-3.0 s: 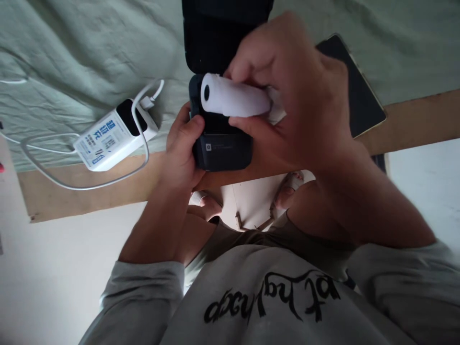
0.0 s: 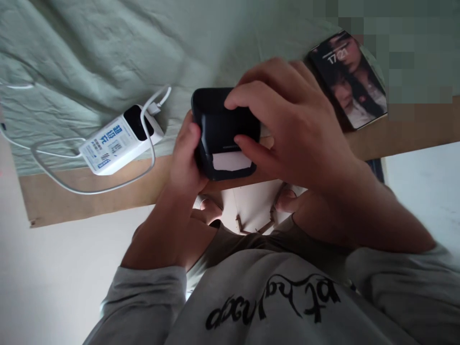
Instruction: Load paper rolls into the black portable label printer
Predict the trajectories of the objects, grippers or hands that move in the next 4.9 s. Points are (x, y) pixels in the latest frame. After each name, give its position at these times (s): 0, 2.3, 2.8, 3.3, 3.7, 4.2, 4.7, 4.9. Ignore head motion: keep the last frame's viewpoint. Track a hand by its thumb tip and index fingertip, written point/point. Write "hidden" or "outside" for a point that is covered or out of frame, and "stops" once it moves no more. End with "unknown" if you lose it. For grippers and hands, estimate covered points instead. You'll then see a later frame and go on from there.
thick white paper roll with narrow core: (231, 161) hidden hidden (405, 50) stops
thin white paper roll with wide core: (275, 98) (275, 98) (275, 98) (275, 98) (274, 93) (282, 84) (237, 116) (234, 118)
left hand: (196, 120)/(212, 109) (200, 121)/(217, 116) (200, 122)/(216, 117) (198, 119)/(216, 117) (198, 119)/(216, 118) (199, 120)/(216, 116) (223, 141)/(207, 93) (214, 137)/(211, 97)

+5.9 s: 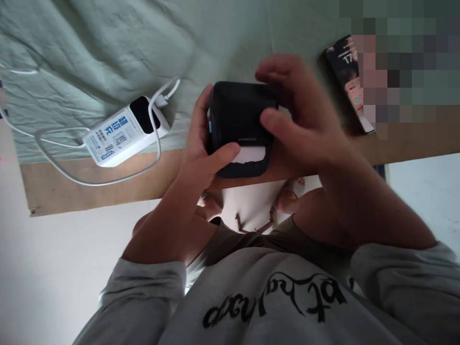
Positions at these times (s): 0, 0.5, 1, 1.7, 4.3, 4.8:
thin white paper roll with wide core: (249, 154) (243, 157) (242, 150) (241, 152) (301, 76) (301, 76)
left hand: (236, 149)/(218, 95) (235, 129)/(232, 116) (197, 102)/(226, 103) unknown
right hand: (263, 119)/(259, 74) (248, 143)/(242, 87) (251, 135)/(248, 78) (253, 144)/(254, 75) unknown

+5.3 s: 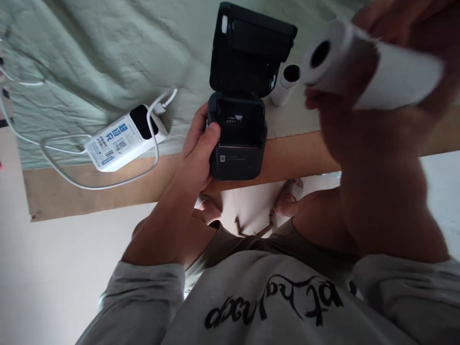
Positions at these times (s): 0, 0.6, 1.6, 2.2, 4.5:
black portable label printer: (238, 131) (234, 133) (235, 134) (234, 136) (231, 122)
thick white paper roll with narrow core: hidden (243, 108) (238, 142) (236, 159) (234, 133)
left hand: (214, 122)/(224, 107) (213, 121)/(222, 106) (237, 156)/(211, 91) (219, 136)/(221, 114) (193, 115)/(218, 116)
right hand: (298, 102)/(337, 58) (244, 128)/(248, 109) (286, 101)/(295, 43) (241, 140)/(238, 97) (260, 119)/(266, 61)

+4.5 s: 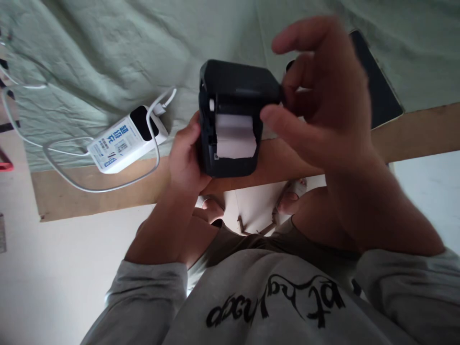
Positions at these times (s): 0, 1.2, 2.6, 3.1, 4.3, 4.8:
black portable label printer: (232, 123) (234, 130) stops
thick white paper roll with narrow core: (235, 134) (405, 16) (317, 71) stops
thin white paper roll with wide core: (290, 67) (290, 67) (279, 111) (281, 110) (237, 126) (235, 141)
left hand: (193, 116)/(219, 116) (210, 122)/(223, 119) (211, 126)/(222, 120) (211, 123)/(221, 118) (213, 125)/(225, 117) (233, 150)/(209, 95)
right hand: (262, 119)/(268, 57) (373, 28)/(362, 11) (285, 119)/(274, 106) (287, 125)/(269, 91) (255, 125)/(246, 125) (284, 103)/(282, 91)

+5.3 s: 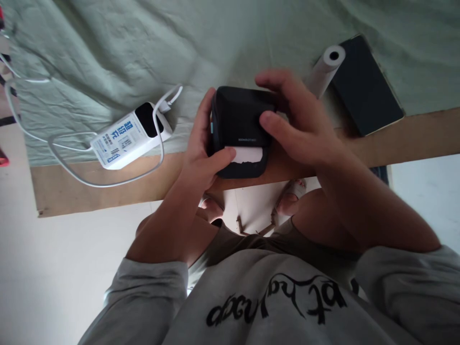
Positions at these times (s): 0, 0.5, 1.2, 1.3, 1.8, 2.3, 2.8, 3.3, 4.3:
black portable label printer: (242, 130) (242, 132) (239, 134) (239, 134) (239, 125) (244, 132) (234, 125) stops
thick white paper roll with narrow core: (324, 72) (324, 72) (324, 72) (324, 72) (324, 72) (324, 72) (324, 72) (324, 72) (308, 79)
thin white paper roll with wide core: (247, 154) (241, 154) (237, 153) (237, 153) (245, 130) (246, 139) (363, 55) (288, 85) (275, 93)
left hand: (238, 151)/(220, 94) (220, 116)/(232, 107) (214, 121)/(213, 131) (215, 122)/(218, 128) (208, 113)/(230, 112) (228, 124)/(239, 120) (216, 115)/(225, 116) stops
right hand: (263, 119)/(255, 86) (247, 138)/(244, 95) (251, 153)/(243, 91) (251, 154)/(242, 88) (279, 99)/(286, 50) (252, 131)/(247, 119) (360, 23)/(312, 45) (275, 104)/(280, 79) (305, 85)/(298, 68)

